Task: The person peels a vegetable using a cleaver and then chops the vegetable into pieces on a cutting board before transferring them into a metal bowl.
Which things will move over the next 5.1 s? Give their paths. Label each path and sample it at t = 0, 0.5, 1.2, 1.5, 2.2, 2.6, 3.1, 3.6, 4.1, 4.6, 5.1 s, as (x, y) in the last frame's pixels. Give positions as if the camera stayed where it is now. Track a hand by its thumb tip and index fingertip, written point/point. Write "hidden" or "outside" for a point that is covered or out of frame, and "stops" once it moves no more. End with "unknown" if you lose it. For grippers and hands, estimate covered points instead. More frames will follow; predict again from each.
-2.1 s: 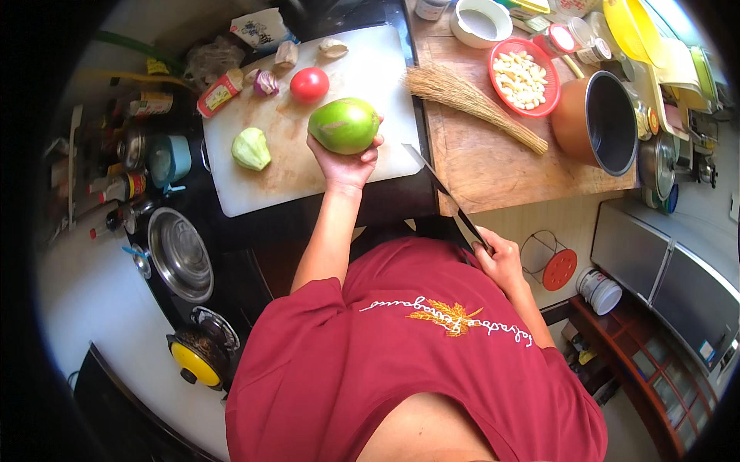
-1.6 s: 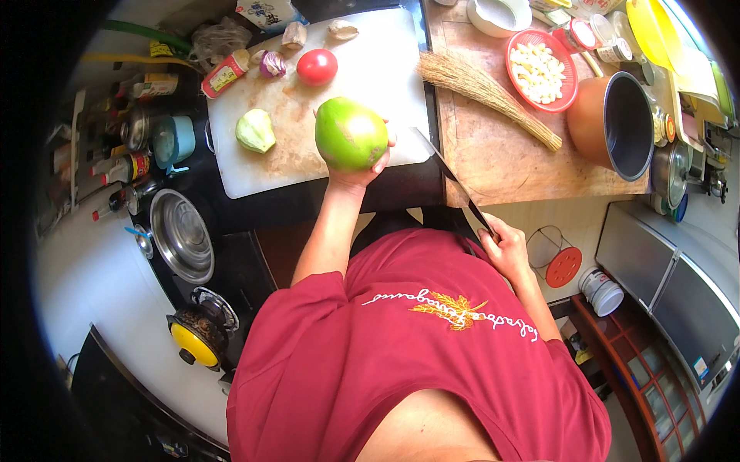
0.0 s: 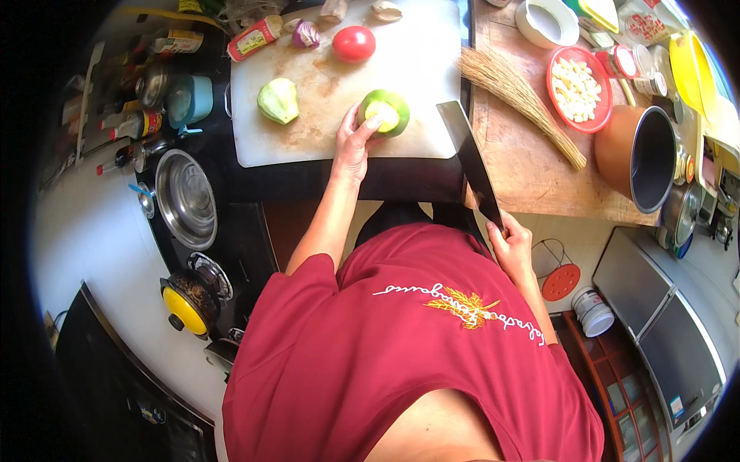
green unpeeled gourd: (384, 113) (365, 109) (332, 117) (345, 131) (368, 144) (380, 119) (414, 132) (396, 91) (387, 79) stops
pale peeled gourd: (277, 100) (277, 100) (277, 100) (277, 100) (277, 100) (277, 100) (277, 100) (277, 100) (277, 100) (277, 100) (302, 89)
cleaver with wooden handle: (471, 162) (469, 147) (494, 157) (492, 153) (493, 149) (494, 145) (502, 148) (502, 148) (502, 148) (502, 148) (507, 143)
left hand: (379, 118)/(368, 99) (383, 133)/(340, 92) (319, 122)/(324, 105) (318, 132)/(341, 119) (355, 155)/(350, 124) (377, 129)/(362, 99) (395, 130)/(396, 103) (318, 158)/(328, 136) (310, 177)/(330, 161) (298, 198)/(308, 183) (300, 80)/(278, 74)
right hand: (490, 224)/(493, 207) (485, 213)/(490, 197) (510, 220)/(526, 200) (504, 217)/(519, 200) (506, 202)/(526, 178) (510, 196)/(525, 180) (408, 160)/(435, 104) (382, 104)/(420, 63) (336, 166)/(332, 131) (362, 177)/(363, 173) (528, 196)/(537, 181)

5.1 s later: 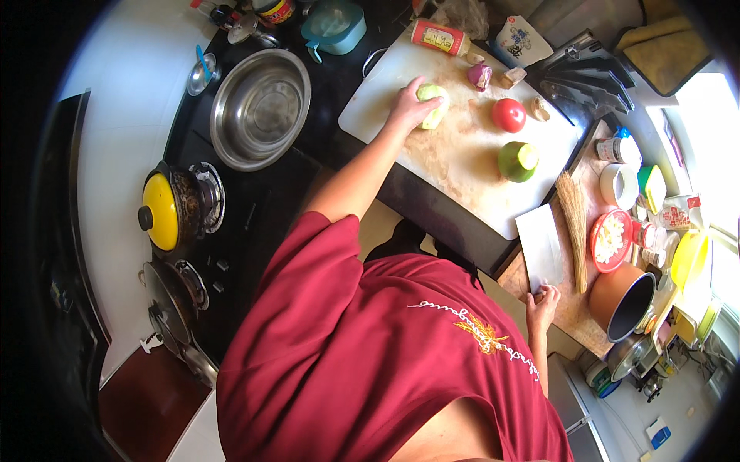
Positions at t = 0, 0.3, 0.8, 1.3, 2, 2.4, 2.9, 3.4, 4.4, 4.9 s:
pale peeled gourd: (432, 106) (431, 109) (449, 122) (440, 128) (456, 139) stops
large steel basin: (260, 110) (260, 110) (260, 110) (260, 110) (260, 110) (260, 110) (260, 110) (260, 110) (313, 142) (527, 340)
left hand: (440, 100)/(420, 77) (442, 106)/(422, 86) (449, 120)/(432, 99) (432, 137)/(417, 109) (433, 216)/(467, 221) (460, 296)/(475, 277) (260, 205)/(271, 207) (211, 133)/(227, 131) (233, 124)/(252, 126) (472, 249)/(471, 267)
right hand: (532, 295)/(545, 288) (529, 293)/(543, 286) (527, 288)/(540, 282) (512, 309)/(525, 308) (518, 293)/(510, 273) (458, 280)/(448, 275) (411, 207)/(412, 215) (341, 90)/(338, 104) (444, 156)/(424, 162) (571, 358)/(563, 345)

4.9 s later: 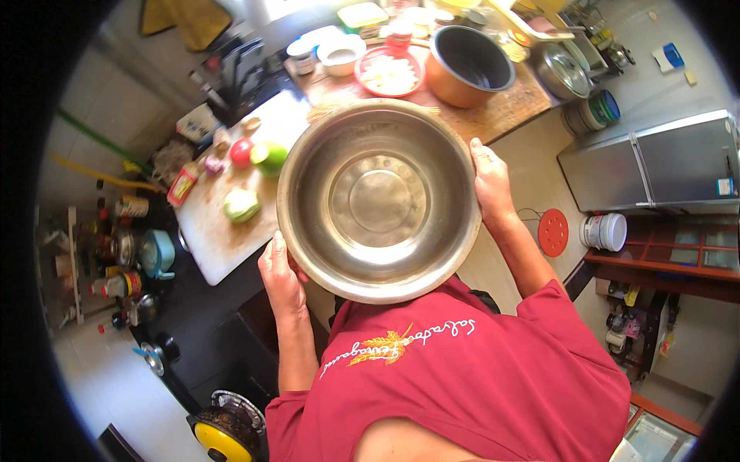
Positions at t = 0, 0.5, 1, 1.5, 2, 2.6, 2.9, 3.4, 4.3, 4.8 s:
large steel basin: (379, 201) (535, 148) (545, 121) (536, 98) (537, 97) (540, 99) (540, 101) (534, 89) (247, 228) (188, 309)
left hand: (272, 234)/(295, 238) (450, 140)/(466, 156) (479, 103)/(491, 125) (474, 83)/(489, 104) (476, 85)/(491, 105) (479, 88)/(495, 104) (477, 92)/(493, 108) (468, 74)/(484, 89) (191, 284)/(217, 270) (175, 356)/(186, 343)
right hand: (473, 142)/(457, 150) (586, 130)/(574, 134) (591, 111)/(579, 116) (582, 88)/(572, 94) (580, 85)/(571, 93) (582, 85)/(572, 94) (581, 84)/(571, 94) (585, 79)/(571, 82) (322, 112)/(321, 127) (196, 235)/(210, 248)

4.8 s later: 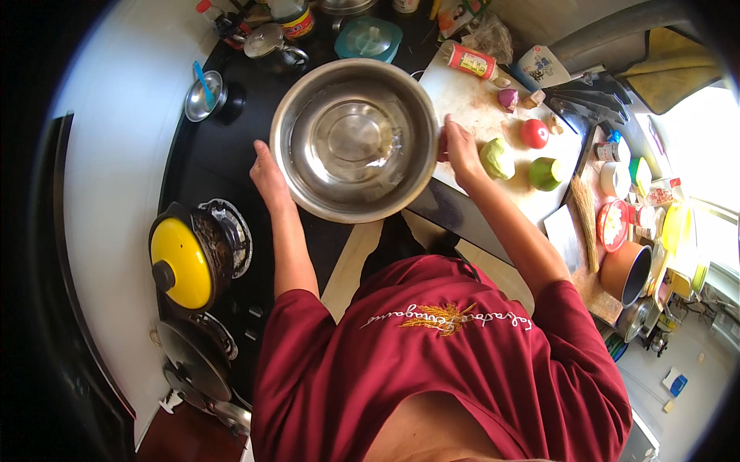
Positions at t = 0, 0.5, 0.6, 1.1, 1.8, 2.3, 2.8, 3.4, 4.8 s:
pale peeled gourd: (497, 158) (497, 158) (497, 158) (497, 158) (494, 159) (490, 169) stops
cleaver with wooden handle: (563, 239) (563, 239) (563, 239) (563, 239) (547, 245) (564, 253) (521, 175) (511, 182) (507, 162)
large steel basin: (354, 140) (337, 133) stops
left hand: (258, 141)/(280, 143) (249, 136)/(267, 139) (247, 137)/(264, 139) (253, 115)/(253, 119) (494, 165)/(484, 133) (489, 177)/(472, 148) (486, 176)/(471, 156) stops
right hand: (450, 115)/(440, 137) (416, 105)/(408, 127) (410, 107)/(405, 128) (500, 201)/(502, 196) (549, 292)/(561, 288) (563, 303)/(573, 296) (540, 230)/(536, 218) (532, 233)/(529, 218) (531, 217)/(524, 204)

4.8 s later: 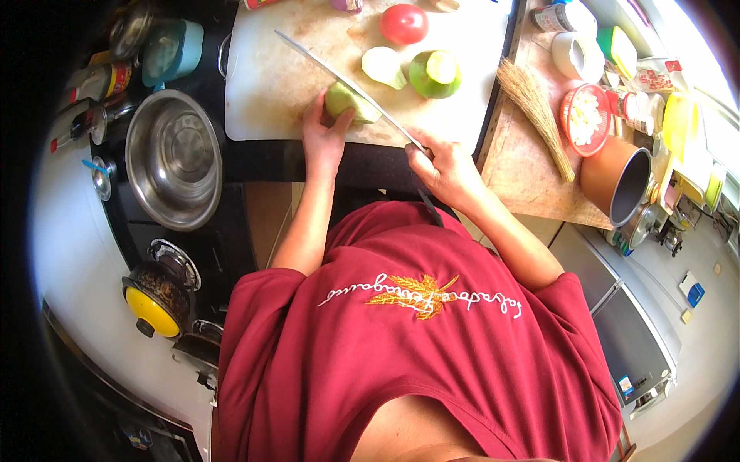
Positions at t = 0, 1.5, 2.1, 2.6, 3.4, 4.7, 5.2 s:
pale peeled gourd: (351, 102) (355, 94) (358, 89) (358, 84) (360, 88) (359, 88) (364, 84)
cleaver with wooden handle: (350, 89) (349, 95) (383, 132) (332, 89) (337, 114) (330, 99) (337, 96)
right hand: (413, 150)/(405, 131) (411, 159)/(406, 139) (436, 193)/(434, 168) (382, 139)/(382, 125) (401, 175)/(401, 153) (387, 147)/(390, 134) (398, 151)/(394, 136)

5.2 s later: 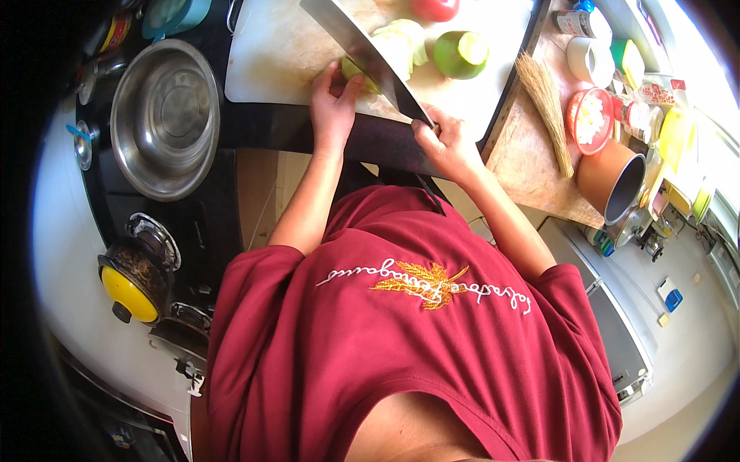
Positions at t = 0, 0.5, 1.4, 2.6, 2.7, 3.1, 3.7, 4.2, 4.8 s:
cleaver with wooden handle: (368, 58) (468, 66) (445, 99) (403, 117) (401, 116) (402, 104) stops
left hand: (360, 78)/(344, 65) (381, 70)/(353, 37) (380, 101)/(387, 54) (309, 77)/(295, 36) (312, 73)/(295, 29) (282, 79)/(301, 38) (303, 73)/(308, 34) (304, 73)/(317, 40) (331, 76)/(312, 40)
right hand: (417, 126)/(411, 111) (475, 138)/(474, 150) (465, 168)/(464, 147) (442, 177)/(440, 158) (442, 169)/(440, 151) (439, 164)/(438, 146) (433, 166)/(434, 149) (431, 167)/(431, 151) (430, 168)/(429, 153)

